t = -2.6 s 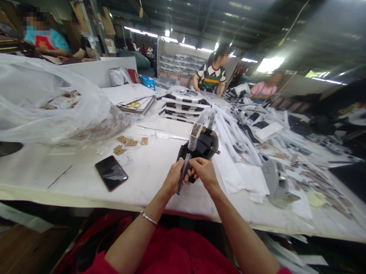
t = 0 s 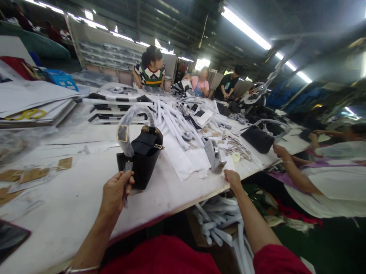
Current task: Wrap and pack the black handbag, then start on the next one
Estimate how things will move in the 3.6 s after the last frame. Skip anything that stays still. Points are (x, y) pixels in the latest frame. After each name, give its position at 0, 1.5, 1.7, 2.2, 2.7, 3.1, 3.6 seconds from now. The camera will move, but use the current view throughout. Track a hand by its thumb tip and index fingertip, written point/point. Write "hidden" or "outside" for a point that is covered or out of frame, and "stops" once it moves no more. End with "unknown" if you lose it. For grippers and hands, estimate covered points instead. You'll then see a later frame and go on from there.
black handbag with wrapped strap: (141, 157) (133, 157) (135, 156) (135, 156) (137, 155) (137, 155) (135, 157)
left hand: (132, 171)/(132, 174) (128, 175)/(129, 183) (127, 176)/(127, 184) (126, 175)/(127, 184) (124, 174)/(131, 180) stops

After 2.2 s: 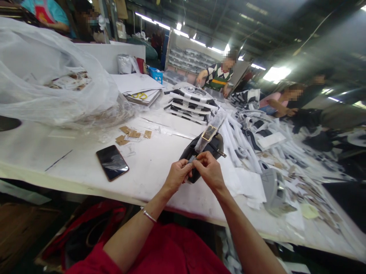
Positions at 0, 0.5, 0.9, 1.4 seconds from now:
right hand: (194, 160)/(198, 159) (195, 158)/(202, 161) (195, 166)/(201, 165) (197, 166)/(193, 169)

